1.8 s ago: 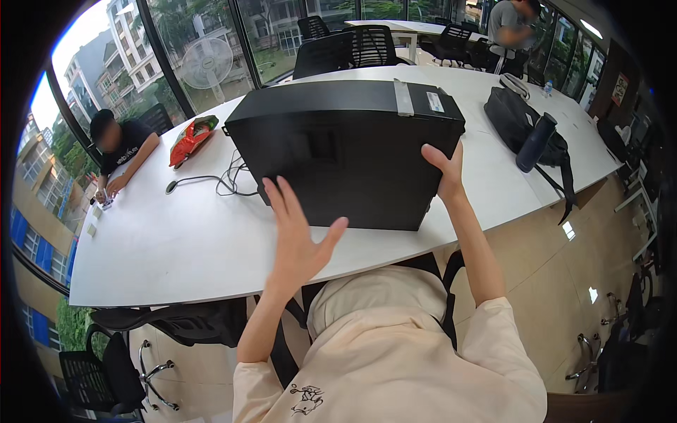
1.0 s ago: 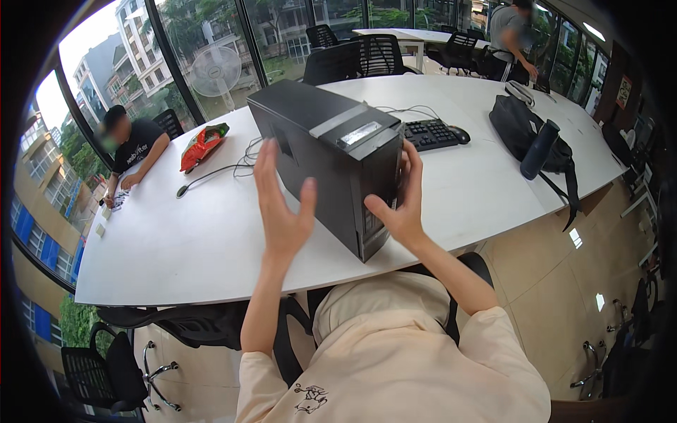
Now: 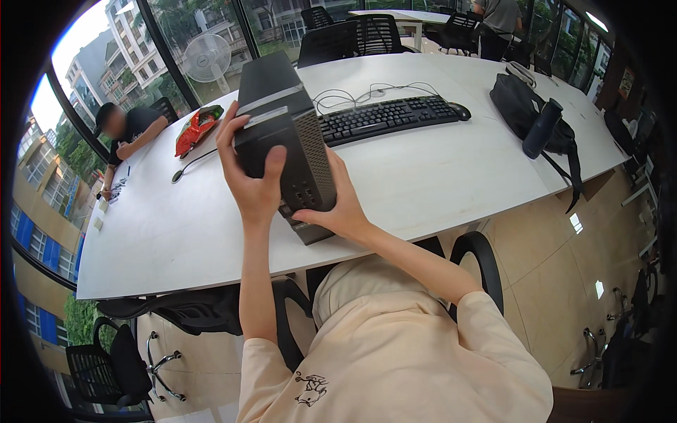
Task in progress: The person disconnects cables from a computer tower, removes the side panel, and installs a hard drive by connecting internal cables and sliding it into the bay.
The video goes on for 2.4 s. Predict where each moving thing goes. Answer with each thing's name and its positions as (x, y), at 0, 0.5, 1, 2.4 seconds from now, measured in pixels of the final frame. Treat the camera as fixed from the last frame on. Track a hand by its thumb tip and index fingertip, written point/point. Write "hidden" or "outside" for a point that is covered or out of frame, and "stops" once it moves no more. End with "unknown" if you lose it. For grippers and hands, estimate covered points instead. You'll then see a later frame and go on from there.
black computer tower: (286, 148) (271, 137) stops
left hand: (284, 145)/(242, 115) (259, 129)/(228, 104) (380, 318)/(393, 276) (385, 240)/(389, 251)
right hand: (295, 219)/(325, 145) (281, 204)/(312, 130) (370, 286)/(356, 284) (382, 239)/(381, 245)

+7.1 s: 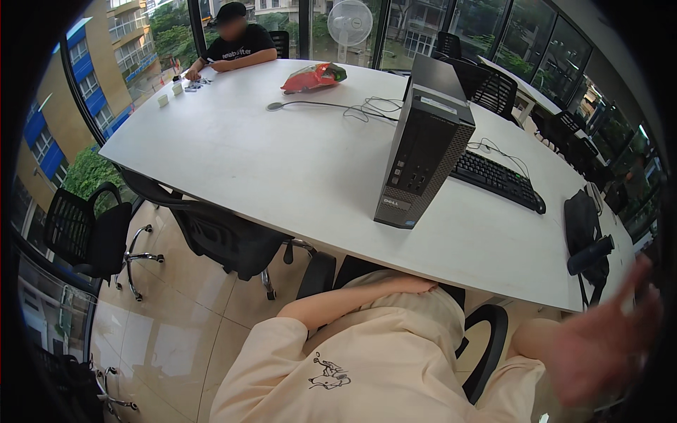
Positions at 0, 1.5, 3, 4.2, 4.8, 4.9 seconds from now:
black computer tower: (425, 143) (497, 174) (492, 175) (500, 184) (488, 178) (486, 177)
pair of thin black USB cables: (372, 108) (372, 108) (372, 108) (388, 141) (374, 144) (373, 144)
left hand: (438, 283)/(433, 290) (396, 174)/(379, 159) (406, 155)/(407, 178) (379, 151)/(391, 169) (398, 149)/(406, 159) (398, 149)/(407, 160)
right hand: (574, 353)/(606, 290) (525, 225)/(563, 175) (438, 142)/(453, 99) stops

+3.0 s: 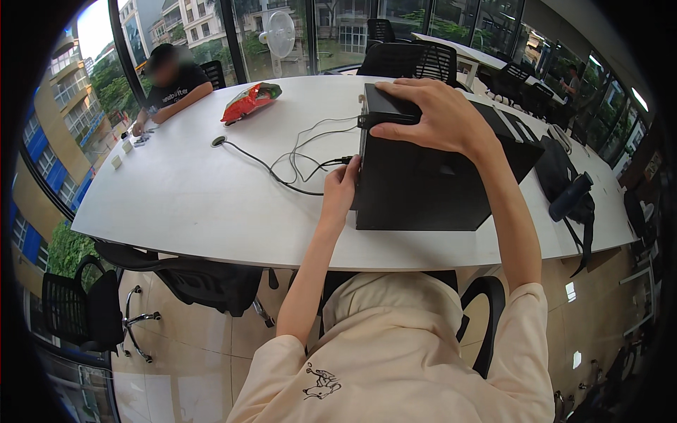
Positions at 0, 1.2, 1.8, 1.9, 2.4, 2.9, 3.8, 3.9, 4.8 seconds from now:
black computer tower: (436, 161) (450, 166) (435, 163) (434, 162) (440, 164) stops
black power cable: (273, 174) (273, 174) (273, 174) (273, 174) (273, 174) (273, 174) (279, 185) stops
pair of thin black USB cables: (301, 159) (309, 156) (301, 162) (301, 162) (301, 161) (284, 156) (275, 154) stops
left hand: (354, 155)/(362, 177) (327, 157)/(343, 172) (345, 151)/(357, 158) (344, 151)/(357, 159) (342, 153)/(354, 160) (305, 152)/(314, 159) (347, 191)/(346, 196) stops

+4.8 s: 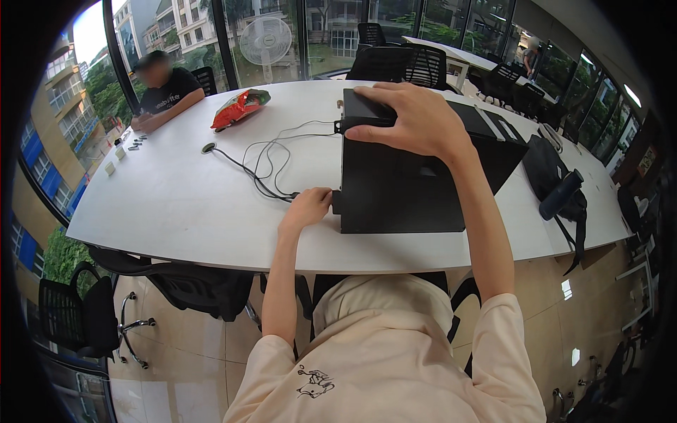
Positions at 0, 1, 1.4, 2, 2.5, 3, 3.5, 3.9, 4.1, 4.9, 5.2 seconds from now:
computer side panel: (410, 185) (410, 185) (414, 176) (416, 178) (426, 197) (431, 230) (430, 265) (429, 267) (449, 286) (536, 263) (524, 244)
black power cable: (267, 192) (245, 192) stops
left hand: (329, 192)/(330, 198) (314, 168)/(307, 147) (371, 182)/(341, 139) (371, 199)/(342, 142) (364, 198)/(342, 158) (359, 239)/(341, 233) (327, 285)/(338, 269) (323, 289)/(331, 270) (343, 321)/(360, 303) (478, 275)/(503, 267) (482, 257)/(500, 247)
right hand: (352, 140)/(367, 94) (429, 169)/(435, 156) (414, 181)/(431, 151) (416, 183)/(424, 160) (461, 207)/(479, 187) (492, 231)/(493, 229) (490, 259)/(494, 260) (492, 262)/(498, 263) (510, 263)/(511, 265) (596, 297)/(591, 266) (559, 259)/(556, 256)

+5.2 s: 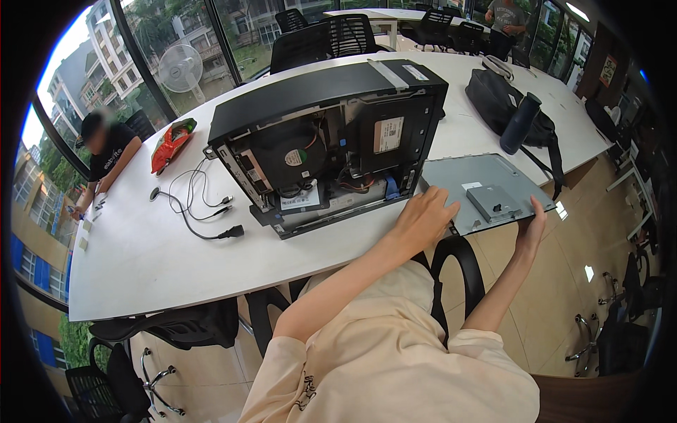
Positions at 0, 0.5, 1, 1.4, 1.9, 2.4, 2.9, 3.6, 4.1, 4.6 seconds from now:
computer side panel: (487, 192) (468, 181) (456, 174) stops
small SSD with white label: (303, 197) (303, 197) (307, 198) (310, 194) (319, 218) (343, 230) (351, 236) (348, 239) (343, 254) (368, 248)
multicolored internal power cable: (358, 185) (358, 185) (358, 185) (358, 185) (358, 185) (358, 201) (353, 206) (352, 209) (356, 212) (368, 213)
left hand: (441, 219)/(458, 203) (432, 231)/(436, 215) (311, 222)/(311, 199) (317, 209)/(321, 201) (343, 240)/(344, 233) (349, 250)/(329, 207) (351, 255)/(338, 208) (345, 257)/(334, 209) (346, 270)/(333, 225) (370, 269)/(363, 213)
right hand: (535, 196)/(532, 193) (511, 191)/(513, 188) (506, 183)/(499, 181) (449, 191)/(441, 188) (349, 210)/(346, 209) (355, 218)/(356, 214) (357, 213)/(358, 208) (349, 212)/(352, 219) (360, 208)/(355, 210) (382, 252)/(375, 233)

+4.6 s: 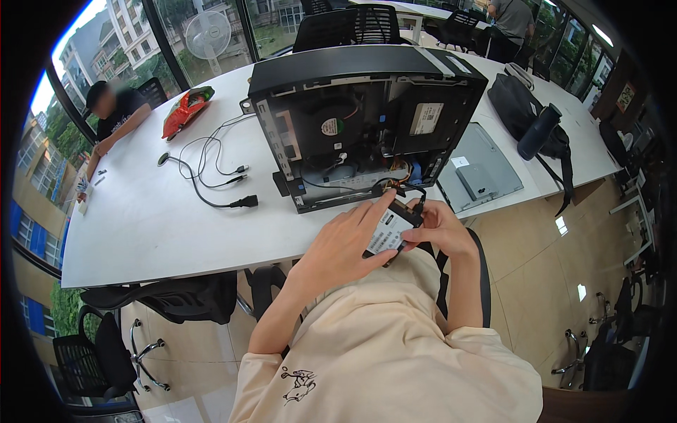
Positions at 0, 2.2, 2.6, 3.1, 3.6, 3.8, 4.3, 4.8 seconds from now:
small SSD with white label: (391, 229) (503, 174) stops
slim black optical drive: (425, 118) (434, 147) (447, 184) (443, 186) (436, 183) stops
multicolored internal power cable: (400, 186) (400, 186) (390, 192) (386, 194) (380, 196) (380, 198) (376, 198) (378, 203)
left hand: (393, 251)/(392, 192) (378, 142)/(371, 141) (390, 205)/(385, 189) (392, 208)/(394, 197) (387, 206)/(383, 200) (388, 208)/(382, 203) (386, 208)/(385, 198) (387, 213)/(382, 205)
right hand: (404, 235)/(397, 215) (440, 168)/(454, 137) (451, 195)/(461, 178) (451, 195)/(459, 182) (447, 189)/(451, 178) (446, 192)/(451, 180) (448, 188)/(453, 178) (444, 192)/(450, 177)

